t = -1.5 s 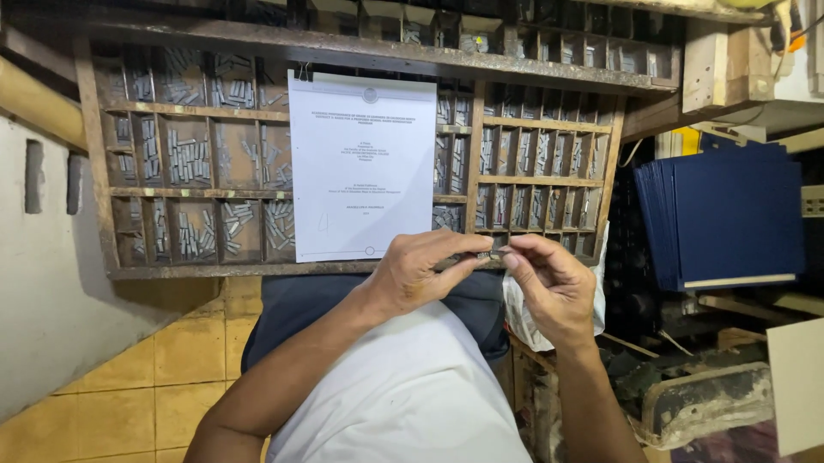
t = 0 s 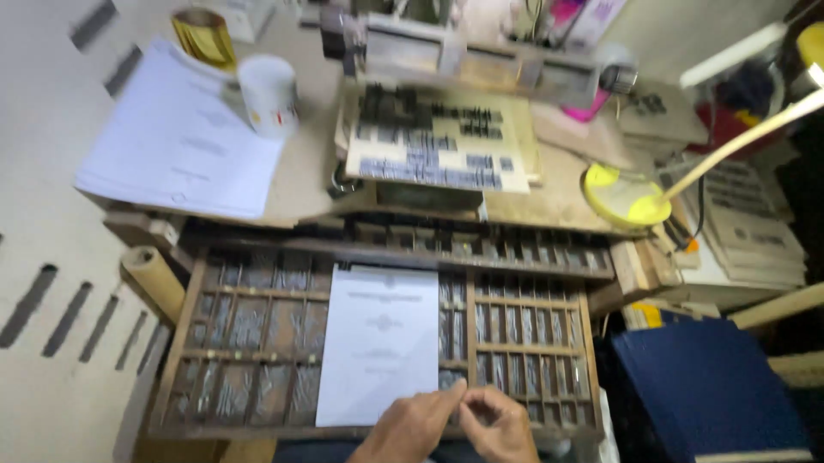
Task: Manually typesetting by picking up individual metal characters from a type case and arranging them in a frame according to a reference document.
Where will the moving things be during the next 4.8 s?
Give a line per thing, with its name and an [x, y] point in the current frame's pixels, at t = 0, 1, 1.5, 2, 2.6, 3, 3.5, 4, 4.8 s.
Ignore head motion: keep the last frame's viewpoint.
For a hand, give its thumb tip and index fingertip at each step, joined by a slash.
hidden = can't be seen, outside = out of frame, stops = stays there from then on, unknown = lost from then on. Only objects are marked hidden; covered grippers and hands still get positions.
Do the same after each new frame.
short row of metal type: hidden hidden hidden hidden hidden [428, 354] [464, 257] [499, 162] hidden
left hand: [463, 437]/[467, 380] [454, 404]/[451, 341] [425, 357]/[429, 327] [405, 297]/[394, 280] [400, 382]/[427, 347] [415, 378]/[420, 334] [324, 390]/[315, 353] stops
right hand: [461, 407]/[457, 403] [438, 371]/[435, 371] [432, 357]/[435, 346] [390, 358]/[392, 349] [418, 369]/[423, 374] [436, 359]/[434, 362] [507, 153]/[505, 152] [490, 151]/[524, 163] [460, 149]/[475, 158]

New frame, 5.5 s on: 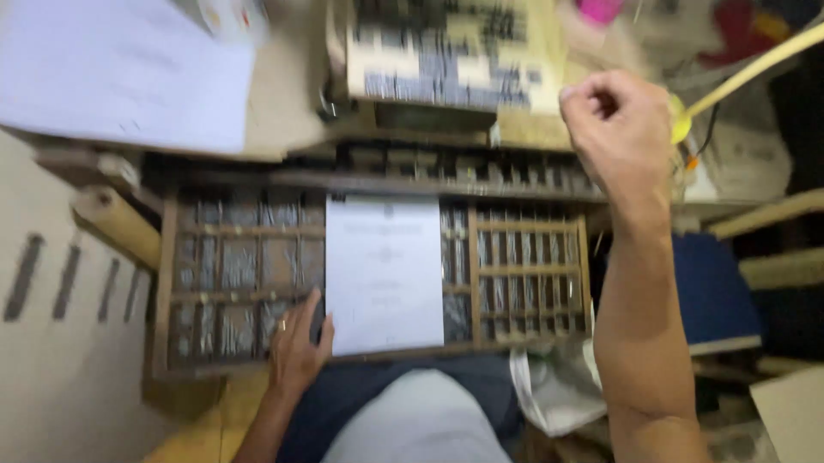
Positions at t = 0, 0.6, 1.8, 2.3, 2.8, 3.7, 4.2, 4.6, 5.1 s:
left hand: [328, 315]/[315, 289] [342, 317]/[331, 292] [339, 320]/[324, 292] [336, 318]/[323, 291] [317, 310]/[314, 299] [316, 319]/[314, 319] [270, 298]/[268, 289] [282, 269]/[275, 249] [290, 262]/[284, 253]
right hand: [564, 100]/[556, 111] [459, 322]/[460, 315] [517, 45]/[508, 41] [517, 42]/[512, 54] unknown

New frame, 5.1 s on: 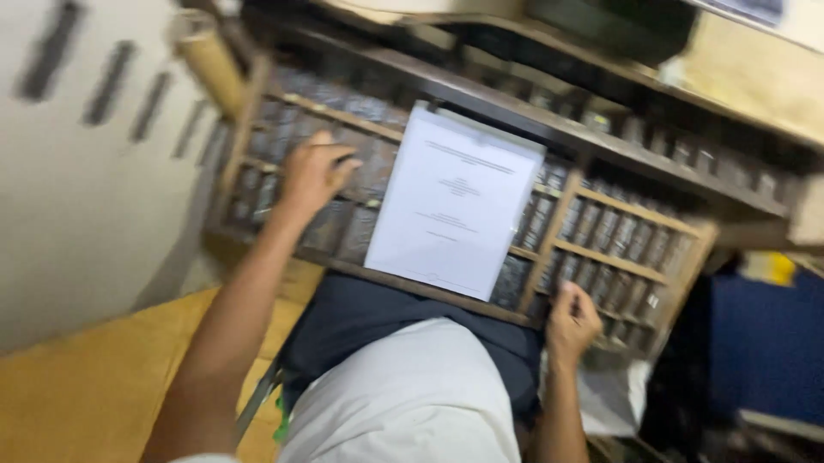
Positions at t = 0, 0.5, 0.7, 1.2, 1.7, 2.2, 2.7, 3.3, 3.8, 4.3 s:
small bunch of metal type pieces: hidden hidden hidden [499, 260] [520, 287] [528, 308] [527, 307] hidden hidden hidden
left hand: [359, 163]/[355, 151] [350, 172]/[347, 160] [351, 162]/[340, 159] [490, 257]/[494, 256] [510, 288]/[519, 285] [527, 311]/[541, 297] [526, 306]/[543, 296] [461, 252]/[465, 251] [328, 151]/[330, 152] [343, 159]/[343, 164]
right hand: [570, 288]/[567, 285] [574, 294]/[567, 288] [577, 293]/[568, 289] [532, 289]/[530, 280] [529, 293]/[526, 285] [530, 306]/[514, 302] [526, 304]/[517, 308] [524, 299]/[508, 289] [524, 305]/[512, 298] [520, 305]/[510, 299]

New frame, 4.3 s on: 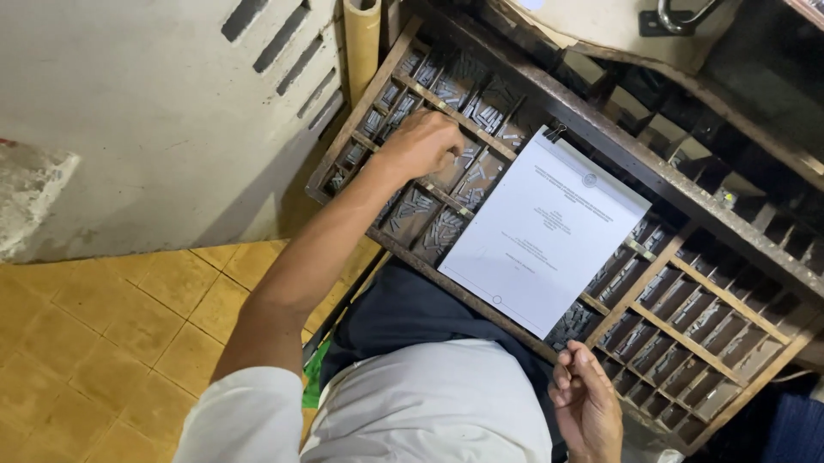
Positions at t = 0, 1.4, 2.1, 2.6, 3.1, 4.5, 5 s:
small bunch of metal type pieces: hidden hidden [585, 348] [596, 348] hidden hidden [570, 306]
left hand: [448, 159]/[447, 164] [501, 208]/[497, 213] [565, 324]/[594, 322] [587, 340]/[596, 343] [588, 343]/[613, 348] [602, 340]/[628, 343] [562, 314]/[583, 297]
right hand: [581, 352]/[571, 342] [575, 336]/[567, 326] [597, 342]/[584, 347] [590, 352]/[590, 344] [588, 349]/[596, 345] [603, 347]/[609, 338] [580, 314]/[572, 314]

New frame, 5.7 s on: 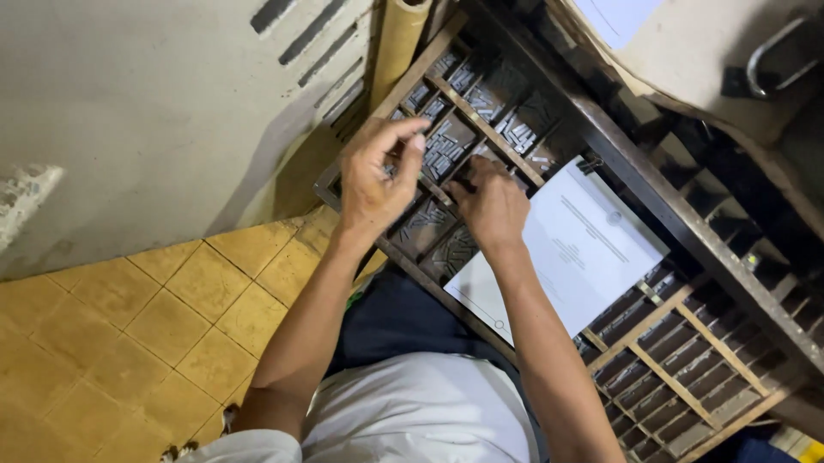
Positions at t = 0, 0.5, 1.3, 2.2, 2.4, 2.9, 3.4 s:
stack of white printed sheets: [618, 18] [618, 18] [618, 18] [618, 18] [618, 18] [618, 18] outside
left hand: [419, 139]/[426, 124] [456, 166]/[469, 154] [513, 221]/[528, 216] [483, 189]/[487, 176] [515, 189]/[515, 146] [508, 35]/outside outside
right hand: [452, 185]/[471, 167] [480, 191]/[484, 188] [527, 233]/[531, 215] [505, 199]/[510, 185] [544, 216]/[543, 195] [579, 186]/[569, 183] outside

